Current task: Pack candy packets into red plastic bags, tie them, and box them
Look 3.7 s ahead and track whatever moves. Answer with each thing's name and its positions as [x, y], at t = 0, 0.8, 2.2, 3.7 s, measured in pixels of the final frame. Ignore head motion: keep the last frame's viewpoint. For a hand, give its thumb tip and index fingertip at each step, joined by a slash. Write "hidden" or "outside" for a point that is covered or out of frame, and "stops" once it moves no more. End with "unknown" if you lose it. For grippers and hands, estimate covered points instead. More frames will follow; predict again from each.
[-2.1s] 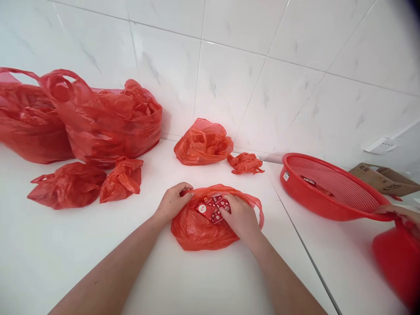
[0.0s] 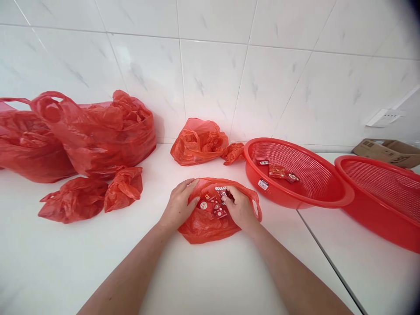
red plastic bag: [210, 216] [211, 216] [222, 201] [234, 237]
right hand: [226, 196]/[222, 195] [244, 185]/[241, 179] [293, 170]/[289, 172] [237, 199]/[223, 197]

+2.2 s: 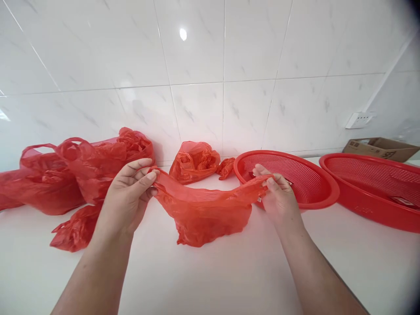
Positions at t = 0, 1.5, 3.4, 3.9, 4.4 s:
red plastic bag: [210, 213] [218, 240] [200, 246] [150, 247] [100, 248]
red plastic bag: [226, 168] [226, 168] [226, 168] [226, 168] [222, 175]
right hand: [267, 178]/[266, 180] [223, 209]/[212, 209] [205, 234]/[205, 238] [219, 195]/[221, 180] [218, 191]/[218, 182]

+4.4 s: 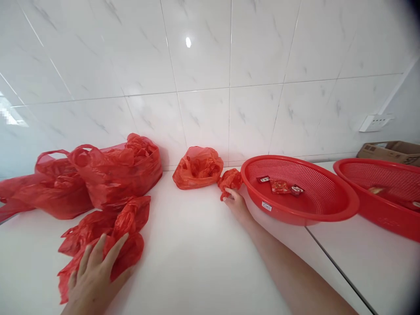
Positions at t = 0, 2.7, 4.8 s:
red plastic bag: [108, 258] [122, 247] [122, 247]
red plastic bag: [230, 181] [222, 216] [207, 232]
left hand: [130, 256]/[128, 235] [229, 237]/[228, 218] [228, 242]/[237, 238]
right hand: [225, 197]/[225, 188] [227, 227]/[228, 210] [230, 250]/[220, 239]

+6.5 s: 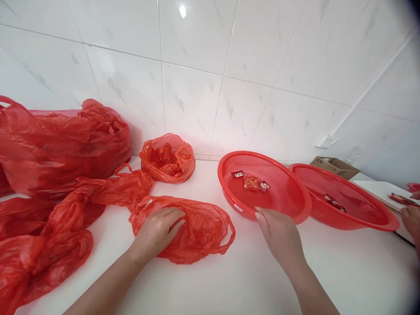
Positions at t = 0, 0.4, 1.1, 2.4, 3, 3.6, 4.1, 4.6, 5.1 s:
red plastic colander basket: [262, 186] [275, 194] [284, 200] [288, 202] [300, 217] [267, 200] [259, 177] stops
red and gold candy packet: [252, 183] [252, 183] [252, 183] [262, 247] [307, 257] [325, 250] [301, 258] [230, 220] [210, 212]
red candy packet with white label: [238, 174] [238, 174] [238, 174] hidden [287, 261] [307, 248] [284, 256] [216, 229] [186, 220]
dark red candy packet: [264, 186] [264, 186] [264, 186] hidden hidden hidden hidden hidden [196, 209]
small black and red candy packet: hidden [248, 214] [248, 214] hidden [294, 251] [322, 230] [296, 233] [226, 202] [169, 213]
left hand: [180, 220]/[185, 219] [199, 221]/[205, 205] [231, 215]/[228, 195] [233, 215]/[227, 192] [244, 220]/[237, 197] [238, 212]/[227, 203] [247, 198]/[233, 183] [145, 203]/[128, 187] [153, 213]/[143, 197]
right hand: [259, 214]/[255, 209] [253, 241]/[251, 229] [274, 229]/[281, 211] [257, 270]/[247, 231] [290, 263]/[285, 236] [319, 241]/[312, 219] [297, 248]/[289, 223] [222, 221]/[221, 201] [195, 214]/[201, 197]

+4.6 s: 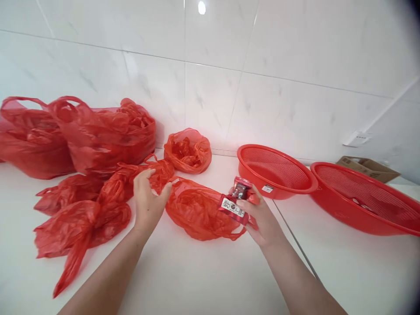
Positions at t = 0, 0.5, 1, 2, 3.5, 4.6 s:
red and gold candy packet: [244, 203] [223, 197] [232, 201] [219, 202] [187, 197] [191, 199]
red candy packet with white label: [232, 208] [204, 203] [207, 204] [207, 204] [207, 204] [208, 207]
dark red candy packet: hidden [214, 193] [220, 197] [204, 220] [204, 225] [217, 206]
small black and red candy packet: [241, 188] [189, 196] stops
left hand: [171, 184]/[159, 170] [176, 195]/[168, 181] [179, 197]/[173, 184] [191, 205]/[190, 190] [185, 196]/[182, 200] [187, 197]/[187, 199]
right hand: [238, 200]/[237, 185] [213, 197]/[217, 185] [230, 190]/[228, 181] [222, 193]/[217, 187] [204, 233]/[207, 223] [213, 211]/[209, 207]

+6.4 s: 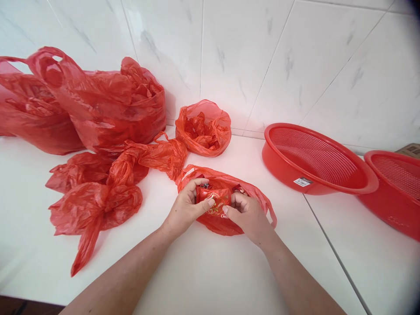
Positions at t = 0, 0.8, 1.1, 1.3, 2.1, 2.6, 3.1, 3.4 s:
red and gold candy packet: [215, 201] [214, 200] [218, 195] [219, 195] [220, 201] [239, 183] [228, 194] [220, 206]
left hand: [215, 199]/[209, 183] [213, 198]/[209, 188] [213, 197]/[210, 182] [216, 202]/[207, 177] [217, 205]/[210, 180] [189, 182]/[186, 171] [189, 184]/[187, 173] [189, 185]/[189, 173]
right hand: [224, 207]/[230, 212] [220, 208]/[227, 214] [226, 201]/[227, 205] [226, 200]/[224, 202] [228, 200]/[225, 200] [251, 186]/[253, 184] [238, 196]/[241, 189] [238, 195]/[236, 194]

